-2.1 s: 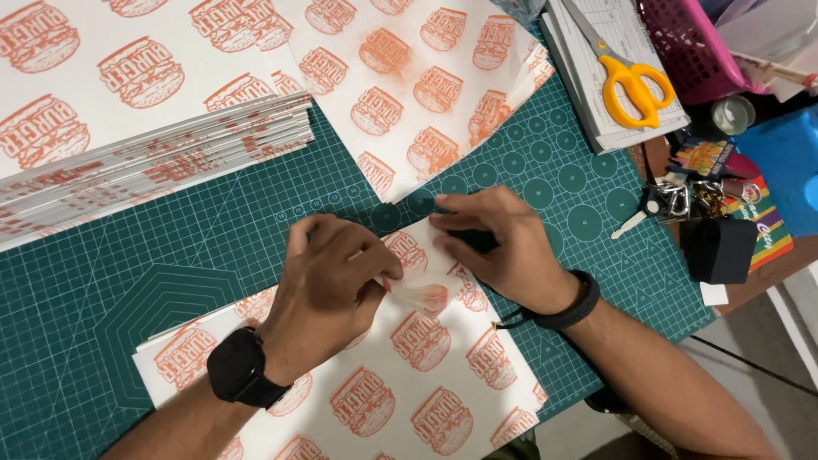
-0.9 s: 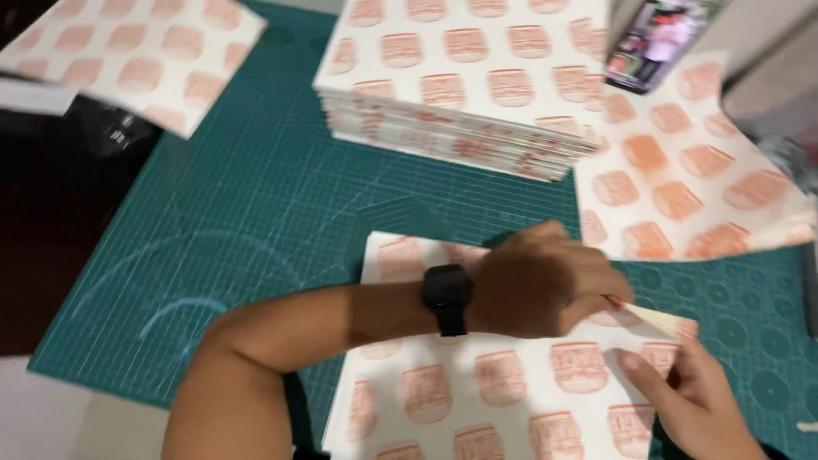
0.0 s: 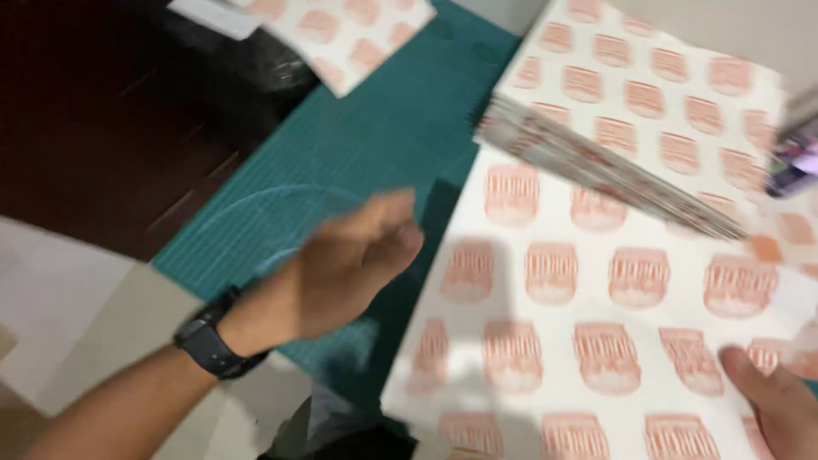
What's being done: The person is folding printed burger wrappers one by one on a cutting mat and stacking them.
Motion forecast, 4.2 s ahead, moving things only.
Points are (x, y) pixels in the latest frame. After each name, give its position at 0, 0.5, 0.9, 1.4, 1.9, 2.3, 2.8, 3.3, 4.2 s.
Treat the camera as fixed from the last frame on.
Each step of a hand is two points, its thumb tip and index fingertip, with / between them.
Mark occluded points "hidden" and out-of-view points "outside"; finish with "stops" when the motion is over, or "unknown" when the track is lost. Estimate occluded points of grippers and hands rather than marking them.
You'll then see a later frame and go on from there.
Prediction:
bundle of printed burger wrappers: (588, 319) (366, 215) (354, 200) (338, 197) (451, 212) stops
bundle of printed burger wrappers: hidden (501, 329) (501, 329) (501, 329) (501, 329) (501, 329) (501, 329) (586, 392) (593, 392)
left hand: (410, 235)/(411, 193) (201, 213)/(208, 215) (191, 196)/(202, 199) (179, 189)/(194, 224) (347, 194)/(356, 199) (703, 379)/(694, 374) (695, 356)/(714, 335) (686, 346)/(693, 356) (700, 342)/(697, 367)
right hand: (728, 355)/(691, 325) (419, 169)/(409, 172) (392, 147)/(387, 162) (459, 165)/(463, 145) (796, 374)/(788, 346) (749, 407)/(783, 389) (724, 408)/(762, 391) (738, 413)/(786, 396) (772, 417)/(792, 398)

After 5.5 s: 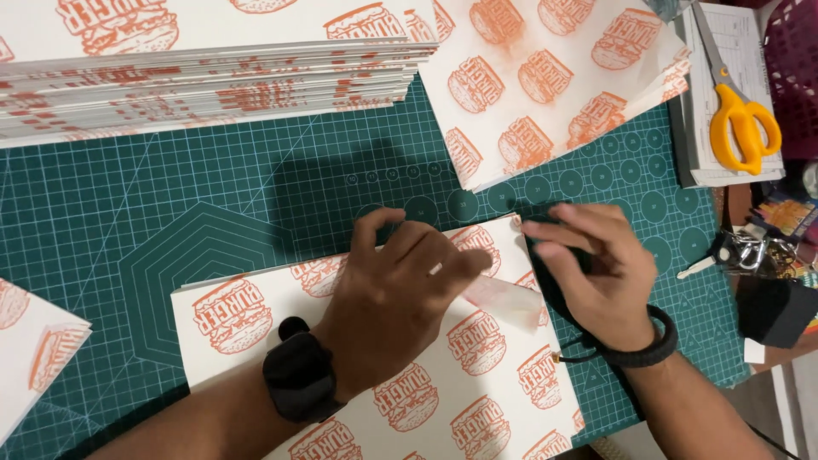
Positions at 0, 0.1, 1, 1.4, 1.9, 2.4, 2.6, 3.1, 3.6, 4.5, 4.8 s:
left hand: (440, 263)/(481, 259) (432, 256)/(456, 279) (440, 261)/(458, 275) (436, 263)/(458, 281) (434, 263)/(457, 282) (432, 269)/(454, 276) (442, 262)/(453, 280) (434, 271)/(458, 280) (435, 262)/(454, 282) (431, 271)/(455, 282) (426, 276)/(460, 279)
right hand: (540, 248)/(562, 210) (513, 253)/(536, 207) (514, 252)/(534, 220) (515, 253)/(532, 214) (515, 255)/(532, 212) (517, 257)/(533, 227) (537, 273)/(549, 249) (538, 264)/(545, 252) (552, 269)/(555, 249) (539, 262)/(554, 235) (515, 261)/(530, 230)

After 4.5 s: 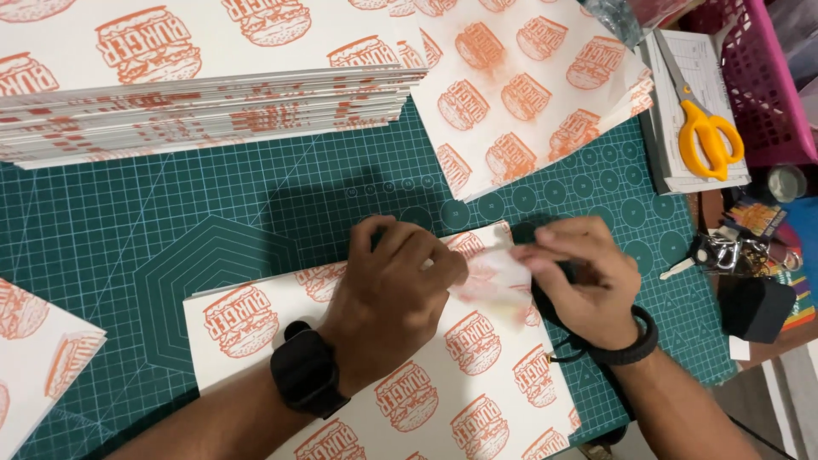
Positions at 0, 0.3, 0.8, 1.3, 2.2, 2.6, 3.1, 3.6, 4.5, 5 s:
left hand: (429, 273)/(451, 282) (424, 279)/(455, 280) (432, 289)/(462, 280) (439, 266)/(457, 282) (461, 263)/(466, 276) (444, 262)/(471, 261) (436, 265)/(455, 282) (444, 269)/(459, 281) (446, 265)/(470, 269) (441, 276)/(458, 277)
right hand: (528, 263)/(541, 237) (506, 264)/(519, 234) (514, 261)/(526, 243) (530, 257)/(537, 233) (519, 265)/(537, 235) (506, 254)/(522, 217) (504, 256)/(520, 218) (509, 256)/(520, 222) (536, 278)/(527, 252) (509, 262)/(522, 230)

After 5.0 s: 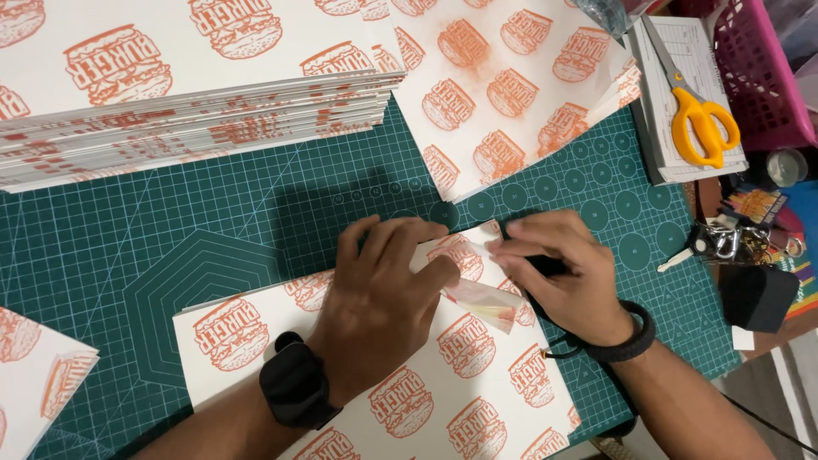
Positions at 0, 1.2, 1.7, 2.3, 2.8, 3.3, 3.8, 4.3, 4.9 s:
left hand: (429, 280)/(446, 281) (431, 263)/(449, 279) (435, 263)/(445, 274) (437, 259)/(450, 280) (432, 275)/(453, 283) (430, 274)/(447, 281) (423, 294)/(444, 281) stops
right hand: (500, 263)/(510, 230) (506, 252)/(538, 194) (516, 258)/(527, 216) (513, 265)/(568, 215) (496, 264)/(508, 219) (500, 262)/(518, 238) (503, 257)/(510, 235) (498, 255)/(500, 238) (505, 264)/(521, 241)

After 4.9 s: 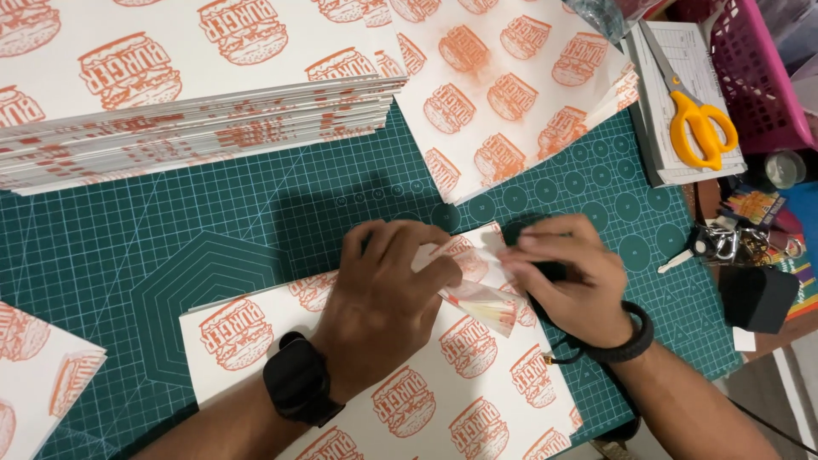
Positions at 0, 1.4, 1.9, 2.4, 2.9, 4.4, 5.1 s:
left hand: (425, 289)/(450, 284) (428, 268)/(458, 269) (430, 268)/(460, 272) (429, 274)/(454, 288) (434, 274)/(455, 287) (431, 266)/(460, 265) (428, 276)/(450, 289)
right hand: (507, 265)/(523, 242) (501, 258)/(516, 217) (517, 254)/(526, 230) (525, 264)/(533, 240) (519, 267)/(528, 256) (497, 256)/(506, 220) (502, 264)/(508, 234)

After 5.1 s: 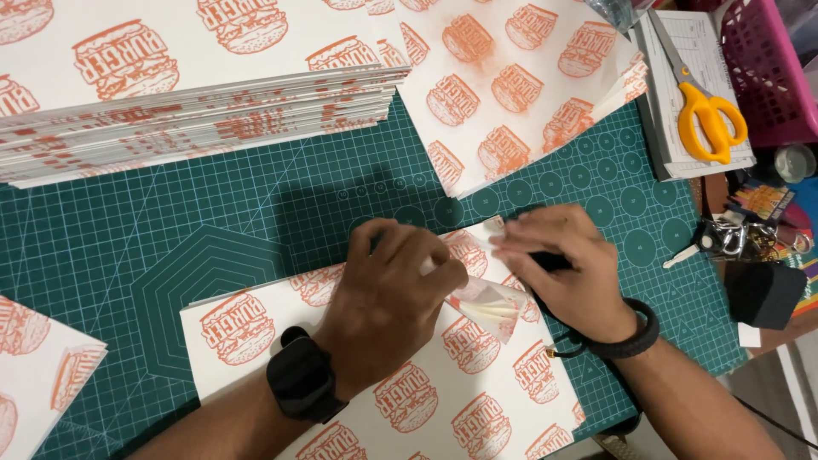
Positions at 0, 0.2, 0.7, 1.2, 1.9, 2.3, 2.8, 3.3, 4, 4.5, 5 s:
left hand: (430, 272)/(453, 285) (435, 271)/(454, 284) (433, 273)/(457, 279) (426, 274)/(453, 282) (442, 261)/(455, 281) (428, 283)/(452, 277) (432, 274)/(448, 278) (434, 267)/(451, 283) (434, 274)/(455, 281) (430, 279)/(452, 278) (449, 277)/(465, 265)
right hand: (505, 260)/(512, 229) (540, 257)/(544, 235) (515, 266)/(531, 252) (501, 260)/(509, 238) (535, 253)/(536, 230) (510, 266)/(521, 252) (502, 255)/(509, 229) (497, 255)/(506, 220) (526, 259)/(537, 242) (508, 277)/(518, 258) (510, 301)/(594, 245)

